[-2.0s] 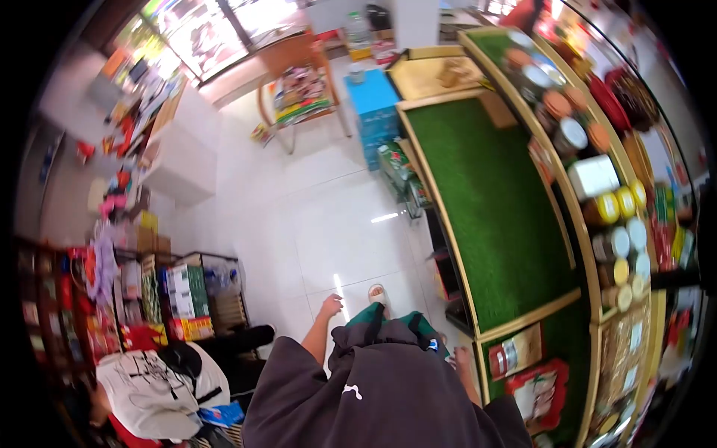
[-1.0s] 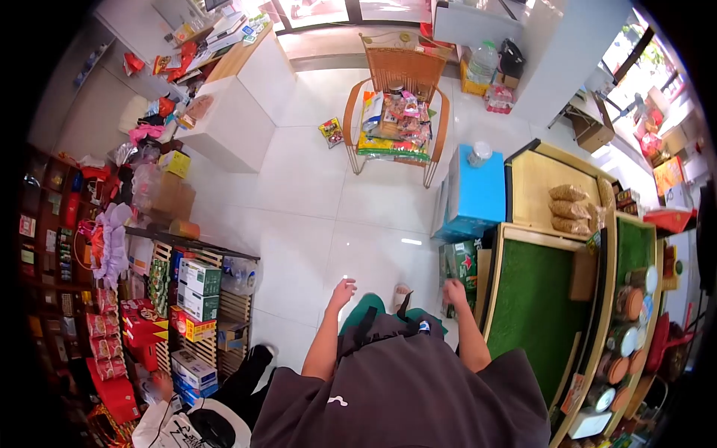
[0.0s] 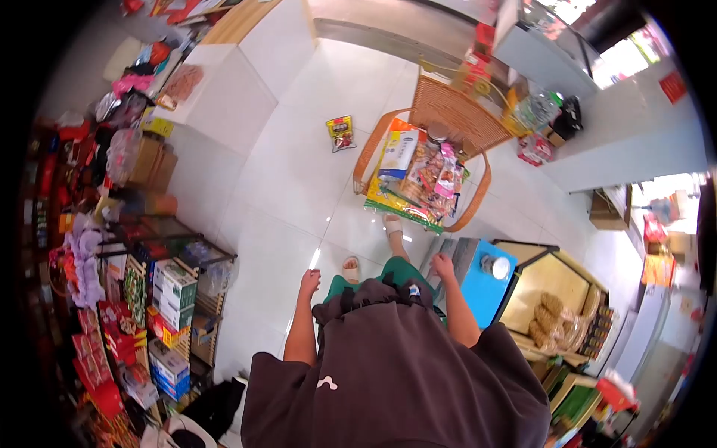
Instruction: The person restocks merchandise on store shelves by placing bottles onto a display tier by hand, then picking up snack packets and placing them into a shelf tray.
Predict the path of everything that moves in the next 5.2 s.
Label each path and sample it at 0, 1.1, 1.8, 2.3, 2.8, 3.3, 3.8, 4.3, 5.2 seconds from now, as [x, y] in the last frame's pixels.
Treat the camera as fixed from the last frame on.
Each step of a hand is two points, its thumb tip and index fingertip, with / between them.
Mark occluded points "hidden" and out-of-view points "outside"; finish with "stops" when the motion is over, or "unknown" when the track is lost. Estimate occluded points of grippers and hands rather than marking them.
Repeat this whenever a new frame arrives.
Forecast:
yellow snack bag: [341, 133] [341, 133] [341, 133] [341, 132] [285, 123] [206, 132] [184, 191] [207, 317] [240, 433]
left hand: [317, 273]/[318, 270] [259, 213]/[262, 214] [298, 142]/[300, 143] [335, 140]/[330, 145] [281, 130]/[285, 136] [205, 128]/[206, 131] [184, 185]/[185, 190] [204, 312]/[206, 314] [235, 432]/[238, 429]
right hand: [433, 255]/[433, 256] [367, 196]/[371, 199] [342, 144]/[349, 148] [338, 135]/[347, 135] [288, 128]/[288, 125] [219, 126]/[217, 122] [189, 151]/[196, 160] [222, 207]/[225, 203] [217, 328]/[219, 324]

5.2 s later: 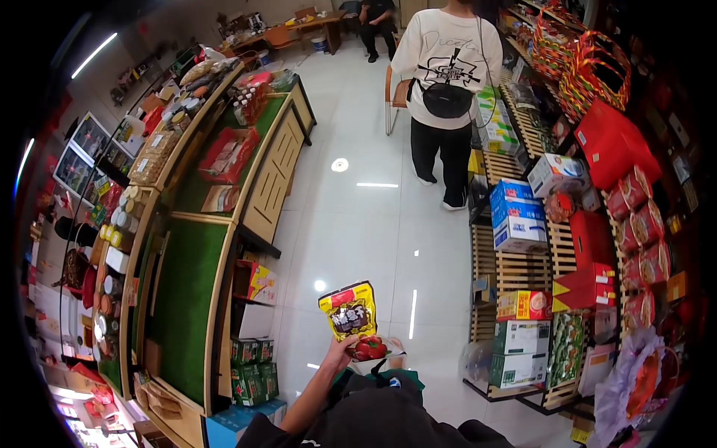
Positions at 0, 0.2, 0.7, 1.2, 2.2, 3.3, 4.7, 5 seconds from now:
yellow snack bag: [355, 323] [335, 286] [261, 209] [245, 169] [201, 188] [200, 190] [194, 200] [194, 200]
left hand: [357, 337]/[361, 326] [340, 305]/[342, 296] [275, 228]/[279, 225] [254, 179]/[255, 182] [207, 193]/[206, 198] [199, 193]/[198, 203] [303, 311]/[313, 314] [299, 344]/[305, 344]
right hand: [440, 385]/[438, 391] [431, 372]/[431, 379] [286, 201]/[283, 214] [259, 178]/[262, 181] [208, 192]/[213, 193] [212, 192]/[210, 185] [227, 260]/[230, 260] [236, 310]/[240, 311]

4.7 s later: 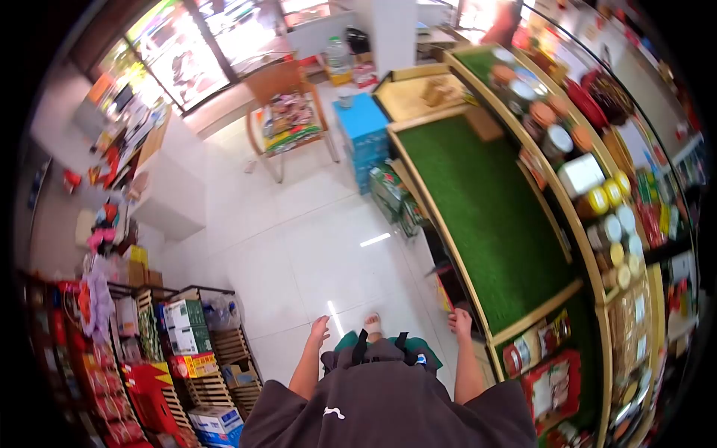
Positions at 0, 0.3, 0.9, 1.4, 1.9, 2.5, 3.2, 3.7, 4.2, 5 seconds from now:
small clear snack packet with dark edges: [250, 167] [250, 167] [250, 167] [250, 167] [250, 167] [250, 167] [241, 168] [201, 139] [221, 129] [274, 107]
left hand: [327, 317]/[326, 316] [311, 285]/[314, 286] [290, 260]/[290, 263] [264, 240]/[266, 244] [221, 194]/[223, 199] [223, 155]/[225, 155] [225, 159]/[226, 159] [200, 131]/[203, 128] [229, 124]/[232, 118] [276, 101]/[278, 103]
right hand: [457, 310]/[455, 310] [402, 270]/[401, 272] [385, 199]/[386, 203] [321, 161]/[323, 167] [243, 142]/[245, 147] [243, 154]/[248, 160] [238, 161]/[244, 162] [201, 129]/[207, 131] [223, 106]/[228, 108] [291, 95]/[301, 94]

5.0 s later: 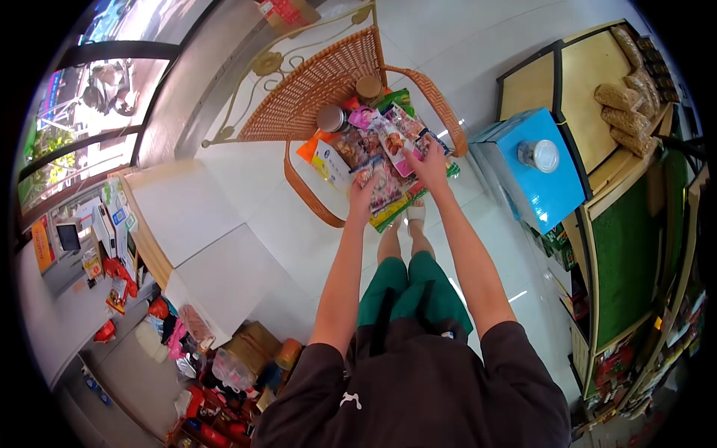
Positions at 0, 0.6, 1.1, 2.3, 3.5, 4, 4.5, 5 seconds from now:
small clear snack packet with dark edges: [371, 179] [373, 170] [345, 208] [512, 321] [567, 395] [577, 402] [595, 392] [612, 373]
small clear snack packet with orange print: [412, 131] [412, 131] [414, 131] [520, 335] [558, 401] [570, 411] [593, 402] [611, 380]
left hand: [378, 175]/[376, 169] [377, 165]/[375, 160] [343, 204]/[341, 197] [518, 333]/[518, 321] [566, 402]/[565, 398] [575, 408]/[577, 404] [596, 397]/[597, 392] [614, 377]/[614, 373]
right hand: [408, 151]/[429, 138] [408, 156]/[418, 145] [414, 155]/[423, 149] [524, 352]/[523, 338] [560, 408]/[559, 402] [571, 417]/[569, 413] [594, 405]/[593, 402] [612, 384]/[611, 381]

